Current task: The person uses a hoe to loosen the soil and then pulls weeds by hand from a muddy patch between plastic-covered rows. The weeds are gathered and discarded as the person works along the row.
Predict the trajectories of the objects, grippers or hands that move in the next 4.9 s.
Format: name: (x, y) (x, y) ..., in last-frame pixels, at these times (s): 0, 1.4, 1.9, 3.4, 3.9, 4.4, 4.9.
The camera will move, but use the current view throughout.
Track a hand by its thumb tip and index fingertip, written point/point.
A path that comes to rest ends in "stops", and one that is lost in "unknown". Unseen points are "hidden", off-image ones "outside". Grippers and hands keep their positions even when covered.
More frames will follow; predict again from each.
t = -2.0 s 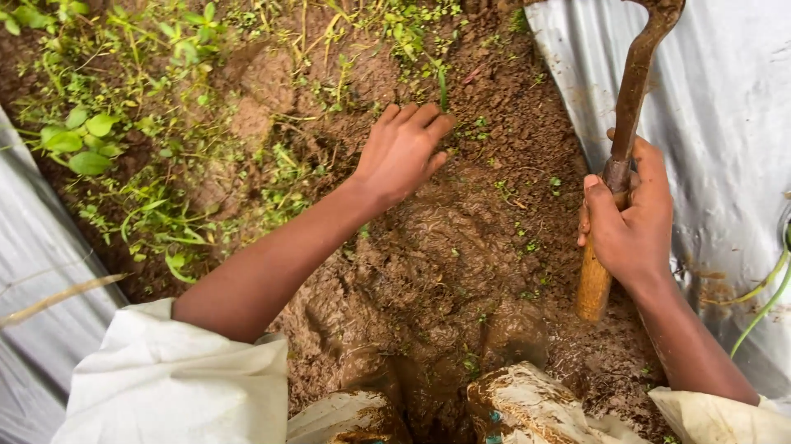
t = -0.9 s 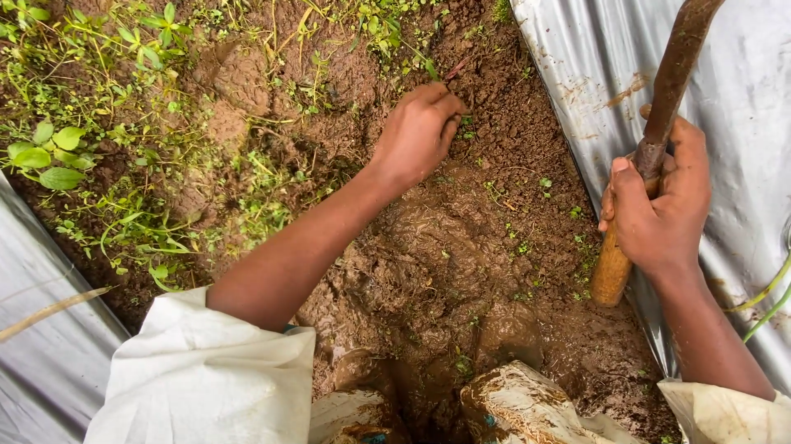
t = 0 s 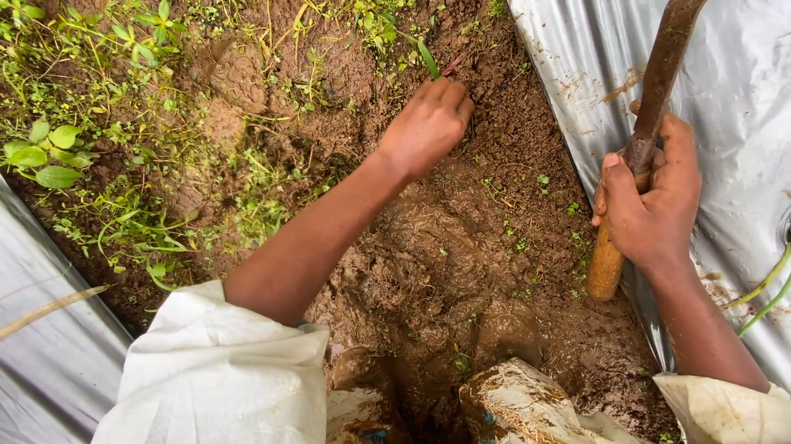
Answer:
curved hand hoe with wooden handle: (641, 146) (632, 149) (631, 149) (612, 150) (438, 157) (409, 185) (427, 200)
left hand: (443, 121)/(459, 108) (431, 98)/(449, 93) (445, 136)/(469, 115) (276, 213)/(287, 201) (281, 203)/(283, 183) (280, 173)/(285, 156) (281, 179)/(281, 156)
right hand: (612, 155)/(632, 119) (603, 157)/(626, 118) (601, 157)/(624, 119) (587, 168)/(602, 130) (425, 182)/(427, 152) (398, 209)/(404, 177) (417, 226)/(415, 188)

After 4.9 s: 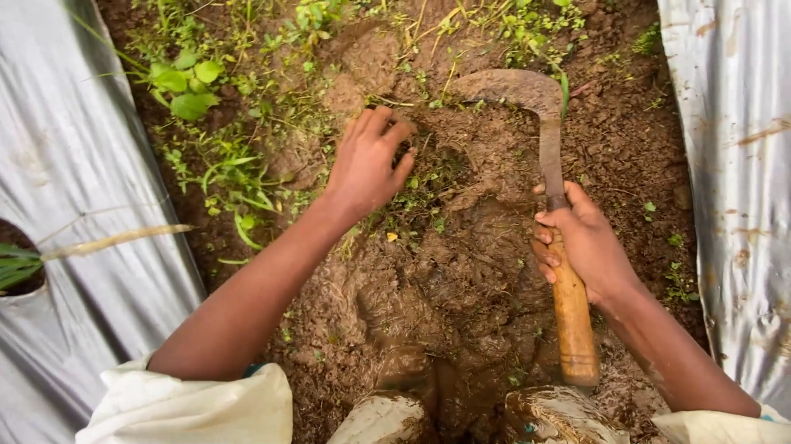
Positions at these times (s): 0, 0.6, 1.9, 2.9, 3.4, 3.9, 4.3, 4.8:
curved hand hoe with wooden handle: (555, 197) (550, 192) (596, 193) (607, 192) (608, 186) (606, 189) (607, 195) (539, 165)
muddy clump of weeds: (414, 195) (414, 195) (414, 195) (414, 195) (414, 195) (414, 195) (414, 195) (403, 180)
left hand: (409, 152)/(412, 132) (436, 113)/(442, 98) (426, 101)/(436, 100) (406, 122)/(419, 94) (414, 95)/(425, 100) (395, 103)/(415, 102) (375, 133)/(398, 132) (386, 194)/(386, 168)
right hand: (544, 219)/(538, 186) (544, 214)/(533, 187) (581, 210)/(574, 184) (592, 215)/(588, 186) (594, 212)/(588, 182) (589, 216)/(587, 184) (592, 217)/(586, 189) (523, 185)/(517, 160)

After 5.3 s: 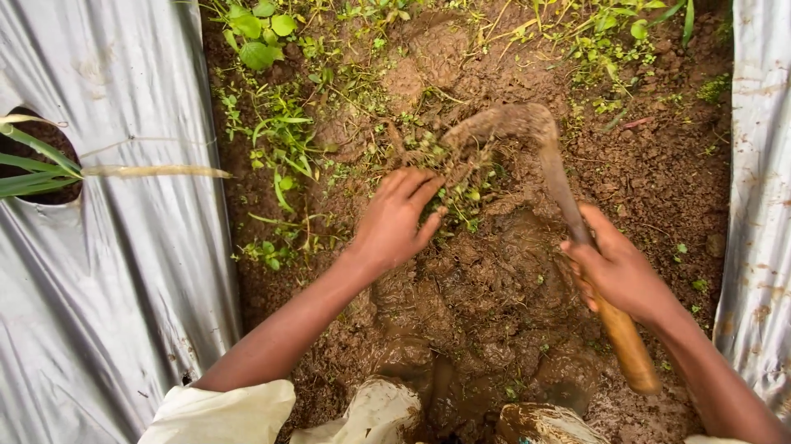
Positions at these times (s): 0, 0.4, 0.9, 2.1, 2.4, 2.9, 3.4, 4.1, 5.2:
curved hand hoe with wooden handle: (575, 222) (578, 190) (594, 208) (597, 193) (605, 177) (532, 175) (536, 184) (618, 218) (612, 243)
muddy clump of weeds: (447, 175) (450, 179) (469, 188) (468, 192) (467, 188) (465, 193) (466, 201) (501, 213) (491, 218)
left hand: (442, 213)/(444, 180) (450, 227)/(450, 190) (462, 246)/(474, 198) (413, 173)/(435, 155) (424, 161)/(419, 155) (413, 186)/(424, 176) (433, 206)/(437, 191) (465, 250)/(477, 214) (471, 255)/(451, 198)
right hand: (569, 246)/(563, 207) (563, 216)/(558, 202) (592, 237)/(579, 184) (592, 212)/(587, 200) (596, 194)/(597, 180) (535, 191)/(535, 188) (545, 207)/(537, 201) (624, 247)/(608, 224) (603, 267)/(603, 240)

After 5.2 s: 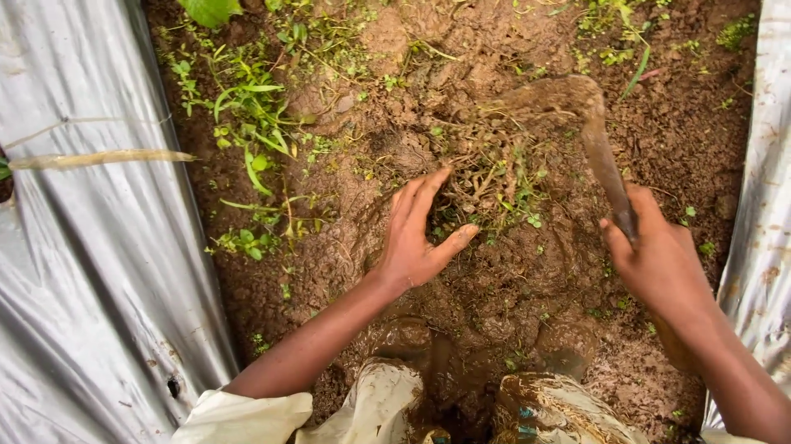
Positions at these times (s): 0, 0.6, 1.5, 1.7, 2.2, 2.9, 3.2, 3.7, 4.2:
curved hand hoe with wooden handle: (620, 210) (613, 228) (685, 267) (715, 336) outside hidden outside hidden outside
muddy clump of weeds: (488, 187) (493, 177) (494, 199) (503, 241) (499, 380) outside outside outside outside
left hand: (471, 231)/(445, 168) (482, 234)/(492, 152) (470, 216)/(495, 164) (465, 264)/(495, 206) (411, 430)/(488, 326) outside outside outside outside
right hand: (610, 236)/(610, 206) (610, 263)/(609, 230) (682, 293)/(664, 257) (726, 374)/(697, 311) outside unknown

